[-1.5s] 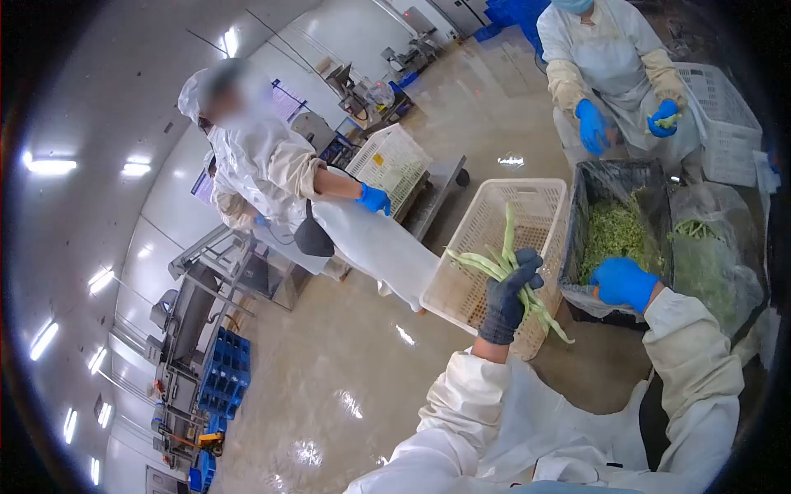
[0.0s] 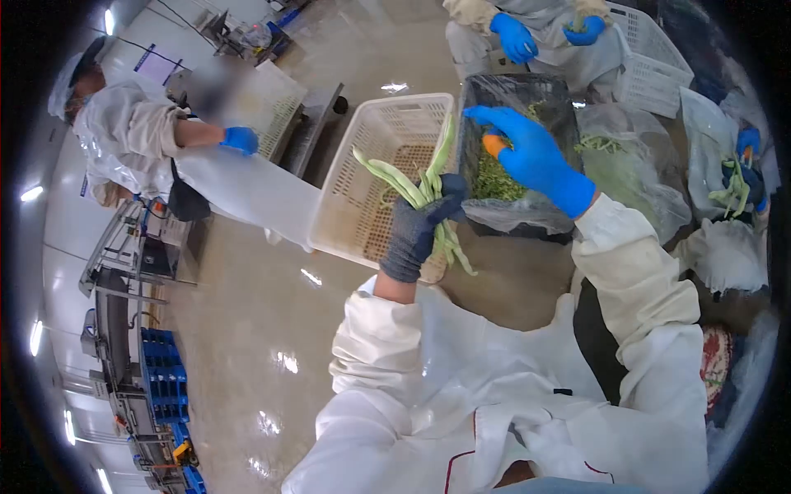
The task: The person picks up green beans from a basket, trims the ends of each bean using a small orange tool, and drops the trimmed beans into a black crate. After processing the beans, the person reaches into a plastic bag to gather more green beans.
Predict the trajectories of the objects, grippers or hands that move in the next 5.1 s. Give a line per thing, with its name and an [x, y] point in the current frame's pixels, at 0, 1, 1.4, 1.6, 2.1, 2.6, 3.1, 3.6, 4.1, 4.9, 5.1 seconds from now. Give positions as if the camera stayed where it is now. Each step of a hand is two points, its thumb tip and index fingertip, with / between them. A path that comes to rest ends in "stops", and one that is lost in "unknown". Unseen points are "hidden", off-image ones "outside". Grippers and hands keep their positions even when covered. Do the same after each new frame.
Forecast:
bunch of green beans: [424, 195] [422, 201] [388, 208] [419, 216] [427, 219] [393, 204] [404, 212] [417, 211] [316, 218] [311, 201] [331, 212]
small orange trimming tool: [494, 144] [477, 159] [505, 186] [466, 163] [560, 83] [523, 130] [481, 184] [474, 182] [533, 186] [487, 218] [478, 222]
left hand: [456, 201]/[457, 184] [453, 197]/[450, 183] [401, 192]/[410, 183] [441, 213]/[450, 199] [452, 220]/[458, 208] [400, 185]/[413, 180] [435, 208]/[434, 192] [440, 208]/[438, 191] [313, 198]/[309, 182] [327, 193]/[310, 189] [344, 192]/[335, 184]
right hand: [499, 143]/[475, 115] [474, 163]/[462, 163] [498, 181]/[487, 168] [457, 164]/[444, 157] [540, 83]/[539, 72] [457, 256]/[435, 255] [476, 184]/[460, 171] [472, 182]/[457, 167] [521, 169]/[513, 162] [484, 212]/[478, 206] [551, 179]/[554, 179]

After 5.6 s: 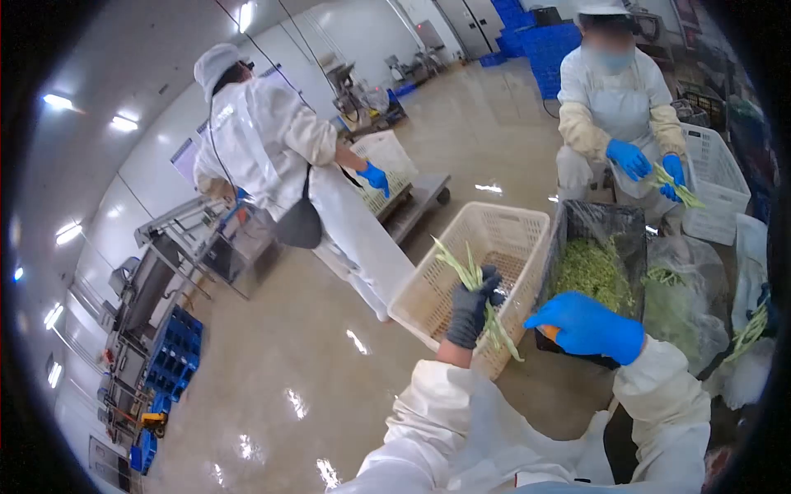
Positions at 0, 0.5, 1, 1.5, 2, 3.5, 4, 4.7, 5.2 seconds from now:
bunch of green beans: [478, 294] [457, 296] [460, 295] [523, 297] [486, 283] [529, 294] [518, 291] [436, 287] [535, 299]
small orange trimming tool: [548, 331] outside [538, 283] [567, 297] [609, 272] [554, 312] [573, 300] [611, 280] [557, 310]
left hand: [496, 280]/[493, 271] [477, 285]/[475, 274] [482, 295]/[487, 280] [535, 313]/[534, 303] [496, 303]/[488, 285] [538, 307]/[532, 298] [529, 304]/[526, 294] [452, 272]/[443, 262] [548, 320]/[545, 316]
right hand: [551, 334]/[526, 323] outside [536, 279]/[512, 248] [571, 294]/[559, 283] [612, 266]/[614, 262] [554, 312]/[547, 300] [575, 299]/[564, 290] [614, 274]/[612, 259] [557, 307]/[548, 297]

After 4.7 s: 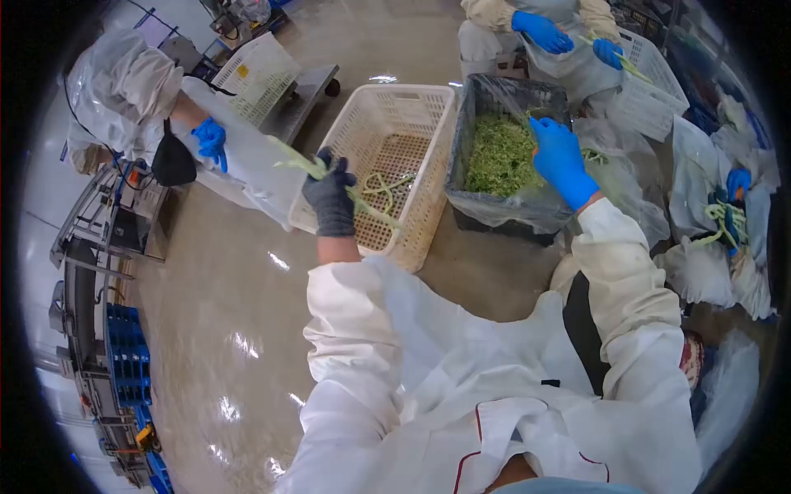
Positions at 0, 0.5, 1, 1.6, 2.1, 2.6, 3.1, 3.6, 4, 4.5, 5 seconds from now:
bunch of green beans: [328, 180] [448, 175] [458, 177] [333, 176] [337, 165] [433, 172] [305, 164] [441, 175] [444, 169] [374, 158] [417, 154]
small orange trimming tool: [536, 152] [479, 184] [480, 182] [492, 175] [501, 169] [486, 166] [538, 158] [504, 161] [518, 157] [513, 175] [476, 178]
left hand: [343, 159]/[331, 150] [468, 198]/[463, 193] [470, 191]/[466, 173] [333, 153]/[339, 135] [363, 150]/[349, 139] [466, 172]/[461, 160] [331, 160]/[313, 155] [440, 185]/[431, 169] [461, 185]/[467, 174] [368, 140]/[407, 136] [417, 142]/[422, 131]
right hand: [540, 146]/[535, 129] [478, 181]/[464, 170] [479, 181]/[472, 175] [547, 141]/[540, 120] [501, 170]/[491, 162] [482, 169]/[470, 156] [541, 145]/[535, 123] [502, 159]/[481, 140] [508, 163]/[496, 154] [507, 167]/[494, 154] [475, 181]/[473, 171]

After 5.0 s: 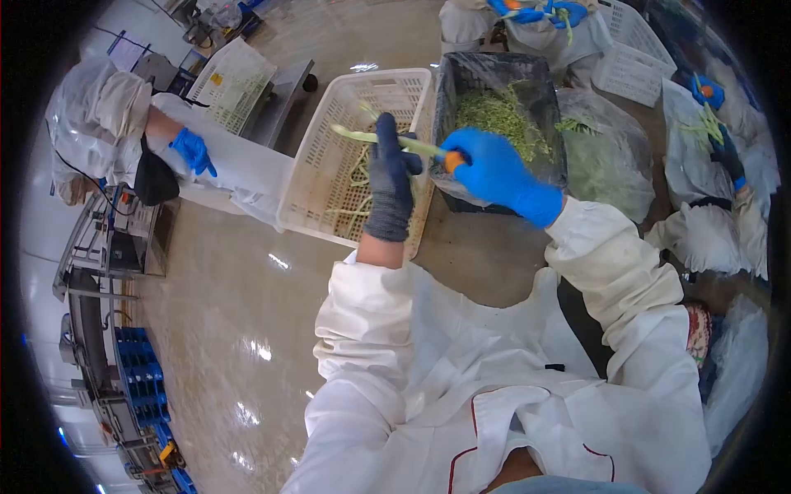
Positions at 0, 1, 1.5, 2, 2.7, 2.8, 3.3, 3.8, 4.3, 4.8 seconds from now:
bunch of green beans: [389, 142] [295, 147] [428, 158] [402, 163] [392, 151] [404, 154] [386, 151] hidden hidden hidden
small orange trimming tool: [454, 161] [513, 134] [466, 150] [462, 159] [456, 177] [466, 162] [470, 165] [507, 136] [480, 145] [515, 176]
left hand: [388, 130]/[393, 118] [324, 150]/[313, 146] [427, 170]/[424, 146] [392, 137]/[405, 125] [385, 133]/[383, 118] [385, 133]/[348, 120] [408, 155]/[407, 139] [307, 159]/[306, 148] [461, 192]/[446, 155] [407, 170]/[398, 164]
right hand: [453, 164]/[450, 154] [509, 127]/[508, 118] [466, 150]/[453, 139] [463, 163]/[454, 159] [456, 178]/[458, 168] [465, 165]/[469, 155] [469, 165]/[466, 163] [505, 135]/[507, 133] [476, 144]/[459, 142] [517, 179]/[512, 171]

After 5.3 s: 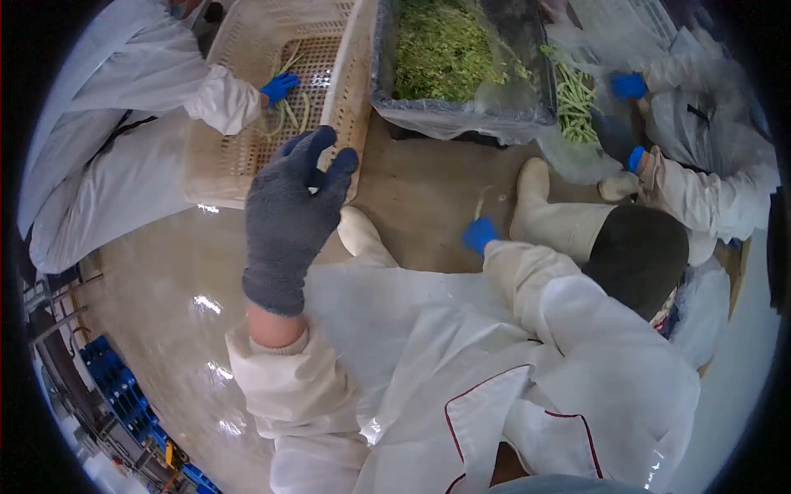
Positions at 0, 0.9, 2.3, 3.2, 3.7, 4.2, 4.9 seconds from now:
left hand: [346, 161]/[329, 138] [383, 198]/[373, 146] [465, 168]/[468, 145] [454, 176]/[452, 155] [461, 179]/[458, 159] [457, 183]/[453, 161] [456, 184]/[452, 162]
right hand: [470, 235]/[472, 233] [395, 212]/[386, 202] [535, 124]/[567, 114] [588, 116]/[589, 117] [546, 115]/[559, 112] [571, 123]/[574, 126] [584, 136]/[589, 132]

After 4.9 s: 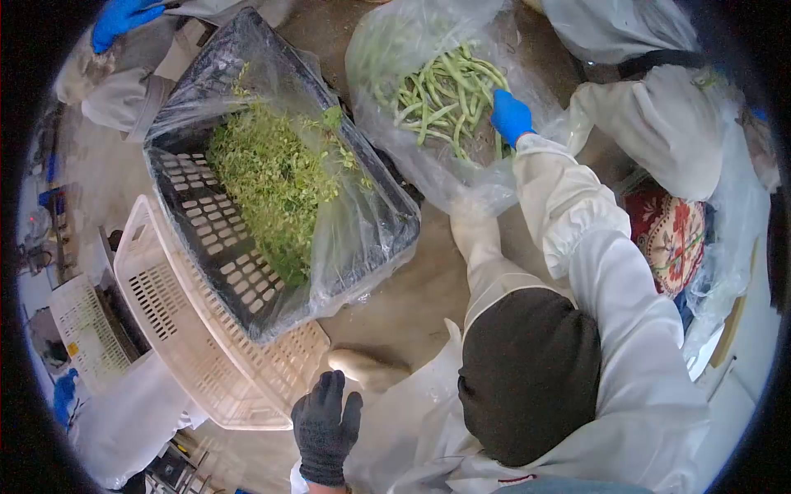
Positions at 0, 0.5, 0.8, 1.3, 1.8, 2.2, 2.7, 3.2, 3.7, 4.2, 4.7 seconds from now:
small orange trimming tool: hidden [527, 86] [539, 58] outside outside outside [164, 407] outside outside outside hidden
bunch of green beans: [499, 123] [538, 77] [559, 46] outside outside outside outside outside outside outside outside
left hand: [355, 399]/[339, 377] [357, 417]/[336, 396] [355, 448]/[332, 429] outside outside outside outside outside outside outside outside
right hand: [496, 110]/[498, 100] [522, 83]/[530, 74] [533, 54]/[541, 39] outside outside outside [157, 411]/[117, 393] outside outside outside unknown

